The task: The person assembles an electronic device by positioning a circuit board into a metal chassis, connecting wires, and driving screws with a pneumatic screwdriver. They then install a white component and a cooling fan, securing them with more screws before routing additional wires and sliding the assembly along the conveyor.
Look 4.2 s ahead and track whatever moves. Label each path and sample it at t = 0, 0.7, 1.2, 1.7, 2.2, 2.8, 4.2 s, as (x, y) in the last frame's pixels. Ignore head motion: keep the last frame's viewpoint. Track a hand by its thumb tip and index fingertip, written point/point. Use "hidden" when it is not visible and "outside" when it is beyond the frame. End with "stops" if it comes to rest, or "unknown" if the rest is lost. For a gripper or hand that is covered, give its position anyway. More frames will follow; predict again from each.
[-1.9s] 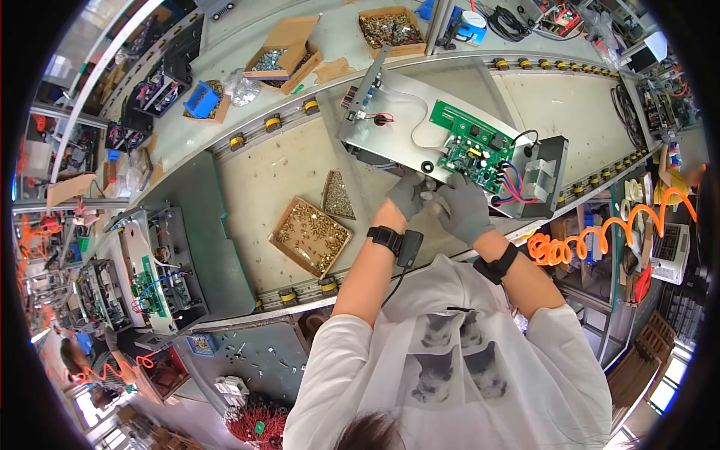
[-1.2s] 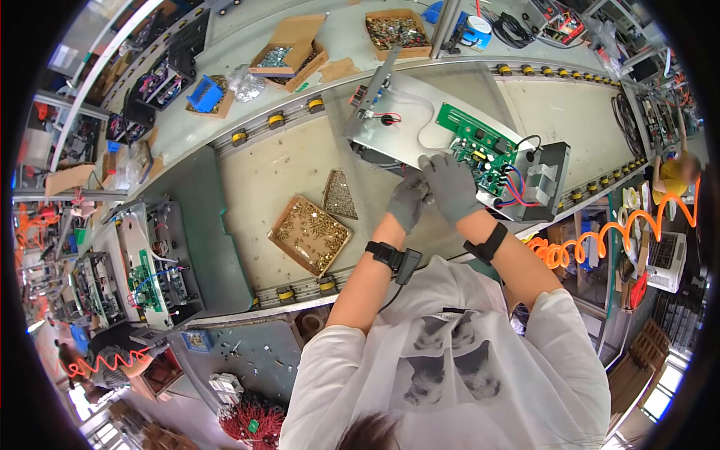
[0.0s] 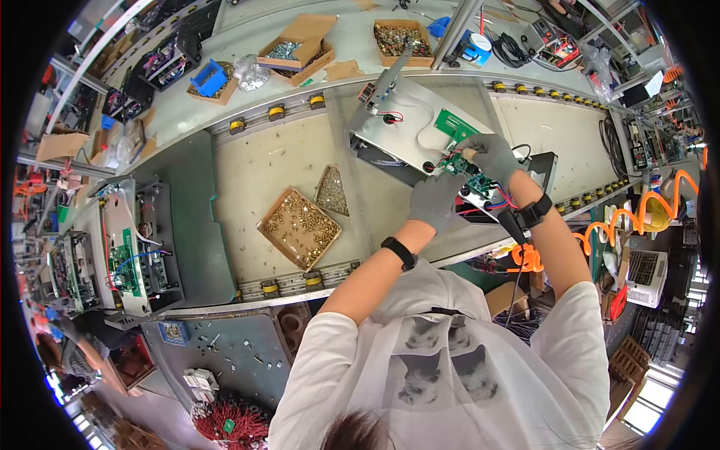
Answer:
metal chassis with circuit boards: (448, 148) (438, 152) (436, 152) (435, 156) (435, 155) (453, 152) (408, 178)
left hand: (450, 197)/(463, 175) (433, 206)/(444, 185) (433, 207)/(445, 184) (434, 207)/(445, 185) (433, 207)/(446, 185) (393, 165)/(393, 162) (271, 196)/(270, 193)
right hand: (466, 156)/(462, 150) (460, 169)/(462, 163) (462, 167)/(468, 162) (455, 165)/(460, 159) (452, 162)/(451, 156) (468, 236)/(465, 230) (489, 154)/(471, 158)

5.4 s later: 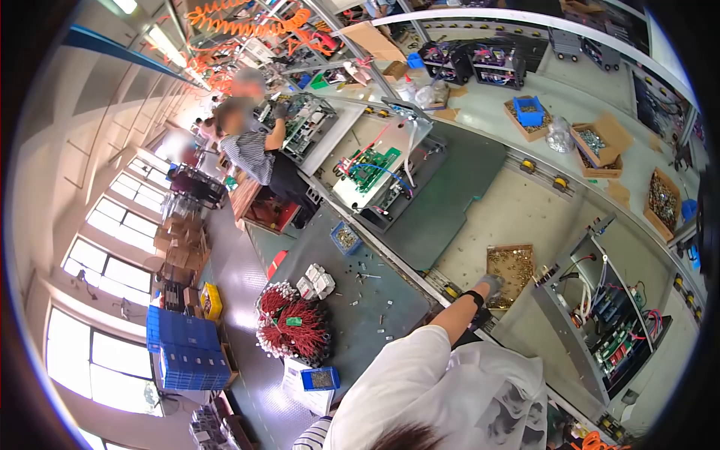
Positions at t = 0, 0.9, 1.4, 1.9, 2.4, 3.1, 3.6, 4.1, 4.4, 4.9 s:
red pneumatic screwdriver: hidden hidden (654, 388) (655, 380) (659, 374) (648, 392) (634, 385) stops
left hand: (502, 278)/(503, 279) (505, 272)/(507, 280) (572, 351)/(576, 348) (587, 358)/(593, 354) (595, 347)/(605, 338) (591, 337)/(599, 343) (578, 334)/(580, 335) (581, 329)/(580, 326) stops

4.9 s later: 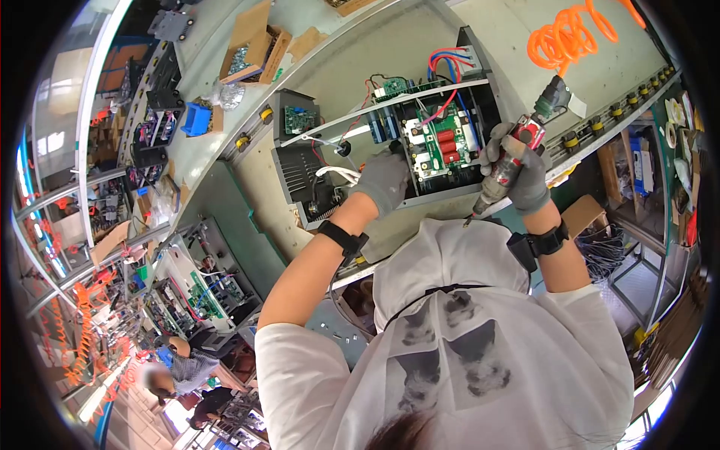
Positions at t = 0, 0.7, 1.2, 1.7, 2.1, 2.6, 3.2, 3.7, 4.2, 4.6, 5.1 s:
red pneumatic screwdriver: (515, 150) (520, 149) (479, 140) (445, 166) (430, 173) (428, 176) (420, 182) (419, 178) (423, 170) (493, 185) (562, 187)
left hand: (402, 180)/(400, 174) (398, 180)/(401, 171) (400, 181)/(403, 166) (401, 175)/(401, 168) (404, 174)/(409, 162) (404, 171)/(410, 158) (408, 171)/(413, 160) (407, 171)/(412, 160) (405, 168)/(411, 156) (391, 188)/(384, 175) (391, 174)/(393, 159)
right hand: (509, 140)/(497, 137) (515, 147)/(501, 123) (445, 142)/(448, 128) (406, 170)/(399, 158) (396, 176)/(391, 163) (394, 182)/(389, 167) (390, 179)/(392, 167) (392, 182)/(394, 165) (388, 178)/(385, 161) (447, 192)/(449, 169) (530, 199)/(529, 154)

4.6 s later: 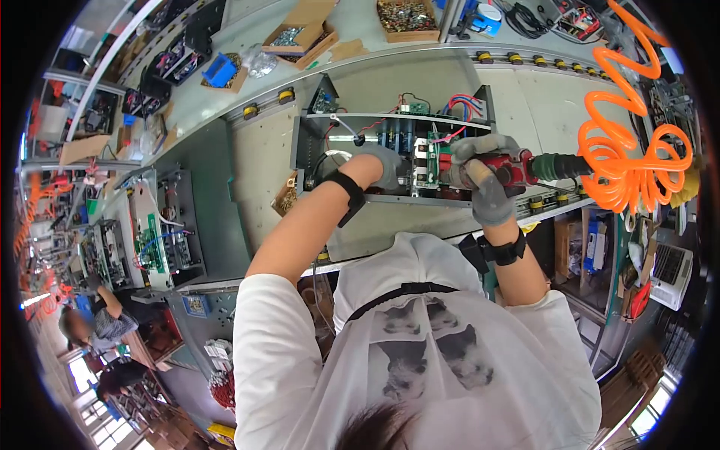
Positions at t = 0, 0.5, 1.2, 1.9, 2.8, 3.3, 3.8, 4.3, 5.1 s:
red pneumatic screwdriver: (504, 171) (542, 192) (554, 195) (560, 189) (552, 184) (538, 183) (538, 189) (539, 191) (514, 183)
left hand: (392, 186)/(387, 176) (391, 179)/(395, 169) (428, 199)/(435, 194) (428, 196)/(435, 198) (411, 171)/(442, 184) (358, 142)/(343, 131) (369, 154)/(378, 147) (374, 167)/(378, 164) (386, 174)/(388, 175)
right hand: (472, 171)/(479, 153) (521, 194)/(522, 169) (537, 191)/(540, 177) (548, 186)/(544, 171) (555, 184)/(542, 163) (540, 172)/(538, 155) (536, 179)/(536, 165) (538, 183)/(535, 170) (511, 171)/(505, 166)

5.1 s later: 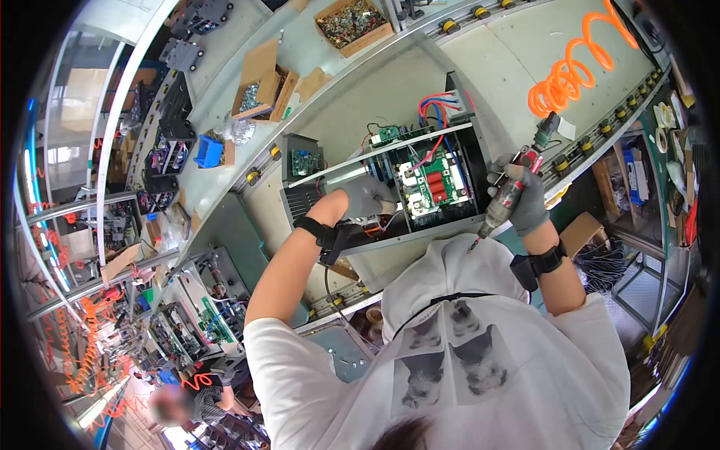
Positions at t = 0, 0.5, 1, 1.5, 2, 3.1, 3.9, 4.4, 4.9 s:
red pneumatic screwdriver: (518, 180) (518, 179) (516, 180) (515, 183) (510, 169) (400, 139) (390, 150) (395, 149) (553, 197)
left hand: (385, 212)/(389, 209) (390, 184)/(385, 179) (394, 189)/(386, 178) (392, 187)/(386, 175) (391, 185)/(388, 170) (392, 182)/(390, 163) (395, 178)/(396, 165) (399, 177)/(397, 167) (411, 215)/(416, 196)
right hand: (509, 169)/(503, 162) (511, 168)/(502, 162) (514, 169)/(503, 163) (513, 169)/(502, 161) (503, 159)/(491, 153) (377, 160)/(378, 146) (370, 178)/(371, 162) (372, 178)/(375, 163) (533, 193)/(538, 169)

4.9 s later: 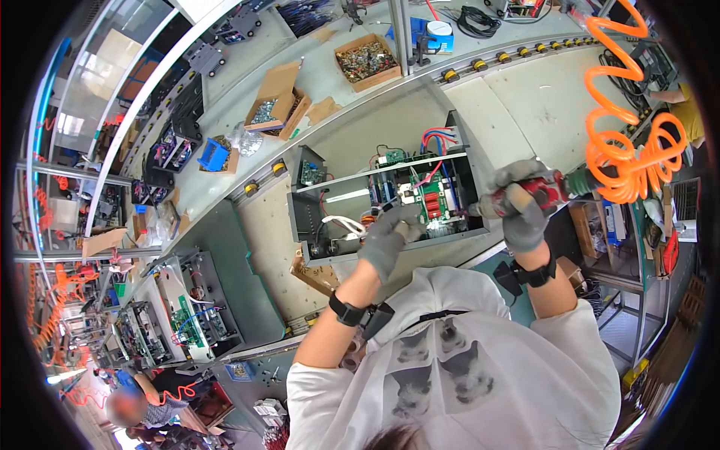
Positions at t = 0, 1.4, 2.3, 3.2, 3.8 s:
red pneumatic screwdriver: (531, 195) (558, 231) (568, 210) (581, 205) (577, 209)
left hand: (407, 227)/(413, 211) (451, 219)/(459, 227) (459, 221)/(467, 220) (428, 194)/(421, 190) (440, 185)/(442, 178)
right hand: (515, 192)/(518, 174) (558, 231)/(559, 213) (569, 207)/(567, 190) (587, 201)/(581, 186) (580, 204)/(580, 190)

